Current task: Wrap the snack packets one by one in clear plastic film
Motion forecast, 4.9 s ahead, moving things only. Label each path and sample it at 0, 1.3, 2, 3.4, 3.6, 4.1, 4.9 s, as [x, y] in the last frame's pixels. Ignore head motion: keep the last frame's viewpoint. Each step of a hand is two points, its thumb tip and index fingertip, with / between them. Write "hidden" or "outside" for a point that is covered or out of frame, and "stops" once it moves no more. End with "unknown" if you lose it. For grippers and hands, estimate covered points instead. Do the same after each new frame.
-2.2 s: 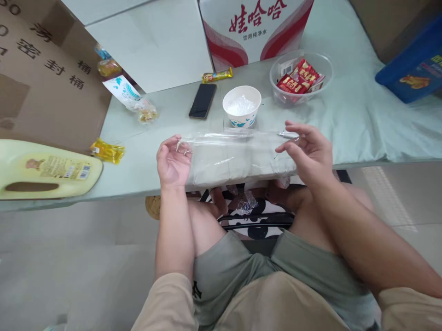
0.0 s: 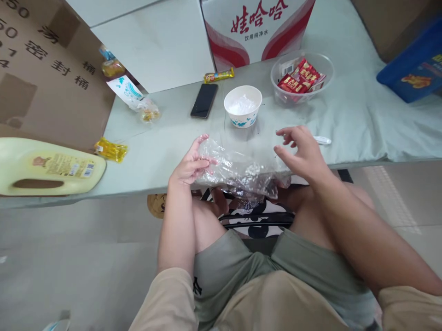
clear plastic film: [236, 169] [245, 175] [245, 169] [240, 158] [240, 155] [240, 157] [238, 151]
left hand: [212, 163]/[208, 138] [219, 153]/[217, 143] [213, 144]/[212, 147] [239, 152]/[204, 130] [230, 150]/[220, 132] [234, 153]/[234, 147] [226, 154]/[226, 154]
right hand: [271, 151]/[271, 138] [248, 160]/[256, 164] [247, 163]/[251, 165] [253, 153]/[251, 147] [251, 149]/[251, 142] [257, 149]/[252, 142] [255, 148]/[250, 146]

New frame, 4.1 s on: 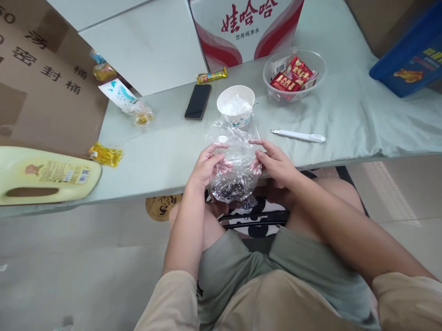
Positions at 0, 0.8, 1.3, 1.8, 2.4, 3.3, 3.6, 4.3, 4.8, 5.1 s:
clear plastic film: [235, 158] [232, 152] [236, 156] [229, 155] [236, 148] [237, 143] [233, 145] [237, 150] [243, 142] [238, 154]
left hand: [228, 154]/[228, 149] [220, 156]/[220, 156] [223, 155]/[224, 152] [216, 148]/[212, 146] [229, 154]/[225, 151] [231, 163]/[223, 140] [222, 149]/[219, 147] [226, 154]/[216, 144] [232, 152]/[225, 149] [239, 156]/[240, 148]
right hand: [251, 150]/[246, 143] [248, 149]/[244, 146] [254, 150]/[247, 149] [258, 150]/[249, 144] [249, 144]/[251, 136] [248, 144]/[252, 145] [250, 146]/[245, 142] [246, 152]/[251, 135] [245, 151]/[254, 153] [237, 160]/[243, 162]

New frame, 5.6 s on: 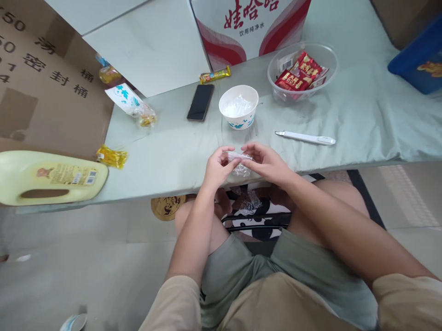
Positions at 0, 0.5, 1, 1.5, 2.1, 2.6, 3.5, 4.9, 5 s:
clear plastic film: [238, 161] [229, 150] [237, 93] [246, 103] [241, 108] stops
clear plastic film: [147, 116] [147, 116] [147, 116] [147, 116] [147, 116] [147, 116] [145, 118] [222, 152] [227, 145]
yellow snack packet with white label: [147, 120] [147, 120] [147, 120] [147, 120] [147, 120] [147, 120] [147, 122] [224, 161] [227, 155]
left hand: [243, 159]/[235, 151] [231, 151]/[220, 150] [227, 85]/[226, 90] [243, 100]/[245, 96] [242, 111]/[242, 112] [163, 146]/[162, 145] [162, 136]/[159, 128] [220, 156]/[217, 149] [224, 150]/[219, 145]
right hand: [240, 162]/[241, 152] [252, 145]/[251, 147] [246, 147]/[245, 152] [243, 144]/[241, 149] [240, 148]/[235, 153] [240, 160]/[235, 161] [220, 170]/[216, 166] [229, 158]/[227, 159] [232, 154]/[231, 153]

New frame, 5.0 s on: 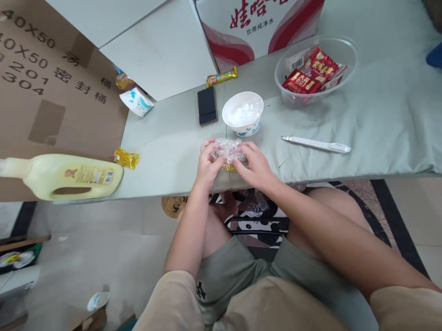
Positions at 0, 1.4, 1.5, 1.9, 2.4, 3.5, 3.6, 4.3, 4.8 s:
clear plastic film: [229, 152] [227, 160] [223, 155] [217, 152] [229, 162] [225, 154] [218, 150] [241, 157] [241, 155]
yellow snack packet with white label: [229, 161] [227, 162] [224, 158] [219, 154] [231, 164] [226, 157] [220, 153] [243, 161] [248, 160]
white utility knife: [316, 144] [316, 144] [316, 144] [300, 145] [249, 166] [243, 165] [243, 167] [278, 148] [278, 148]
left hand: [227, 156]/[222, 150] [223, 157]/[221, 151] [215, 153]/[212, 150] [207, 150]/[205, 151] [231, 155]/[230, 151] [229, 157]/[214, 147] [219, 153]/[207, 146] [232, 155]/[228, 149] [219, 150]/[217, 153]
right hand: [234, 161]/[233, 159] [247, 149]/[246, 142] [268, 144]/[265, 144] [297, 152]/[296, 148] [245, 162]/[245, 166] [237, 166]/[250, 163] [237, 170]/[248, 165] [258, 163]/[251, 138] [284, 146]/[275, 140]

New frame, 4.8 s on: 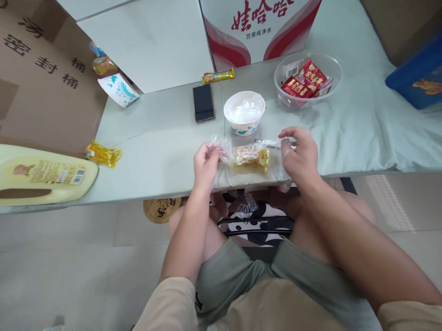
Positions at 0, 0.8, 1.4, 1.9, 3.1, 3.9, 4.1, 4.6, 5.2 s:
clear plastic film: [245, 152] [250, 148] [244, 165] [243, 169] [246, 168] [242, 170] [241, 168] [233, 170] [239, 161]
yellow snack packet with white label: [251, 157] [253, 152] [250, 158] [250, 162] [307, 75] stops
left hand: [221, 146]/[218, 150] [198, 152]/[200, 156] [226, 167]/[229, 155] [230, 159]/[221, 156] [215, 146]/[213, 150] [220, 163]/[222, 151] [220, 166]/[220, 157] [196, 145]/[190, 151] [194, 135]/[190, 143]
right hand: [285, 144]/[276, 139] [293, 138]/[287, 130] [266, 166]/[265, 165] [262, 167]/[256, 153] [285, 132]/[290, 124] [260, 160]/[257, 149] [265, 157]/[264, 160] [270, 163]/[273, 146] [272, 151]/[277, 134]

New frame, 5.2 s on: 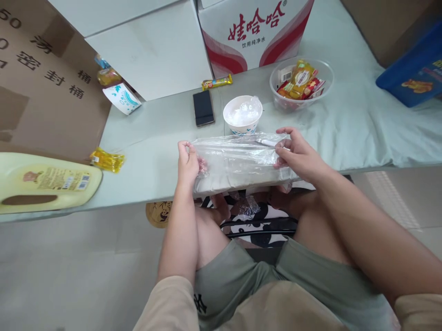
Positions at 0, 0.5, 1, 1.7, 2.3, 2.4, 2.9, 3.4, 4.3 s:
clear plastic film: [240, 162] [242, 196] [238, 161] [236, 159] [241, 157] [241, 155] [239, 163] [233, 171] [246, 160]
left hand: [195, 139]/[192, 147] [224, 151]/[220, 154] [190, 137]/[212, 137] [231, 157]/[229, 155] [228, 157]/[227, 154] [229, 159]/[228, 155] [219, 160]/[221, 161] [214, 143]/[221, 156] [237, 162]/[234, 151]
right hand: [271, 151]/[275, 134] [251, 177]/[247, 161] [242, 167]/[250, 168] [250, 160]/[248, 160] [255, 151]/[251, 147] [257, 152]/[251, 147] [258, 159]/[252, 155] [258, 168]/[250, 176] [257, 149]/[262, 132]

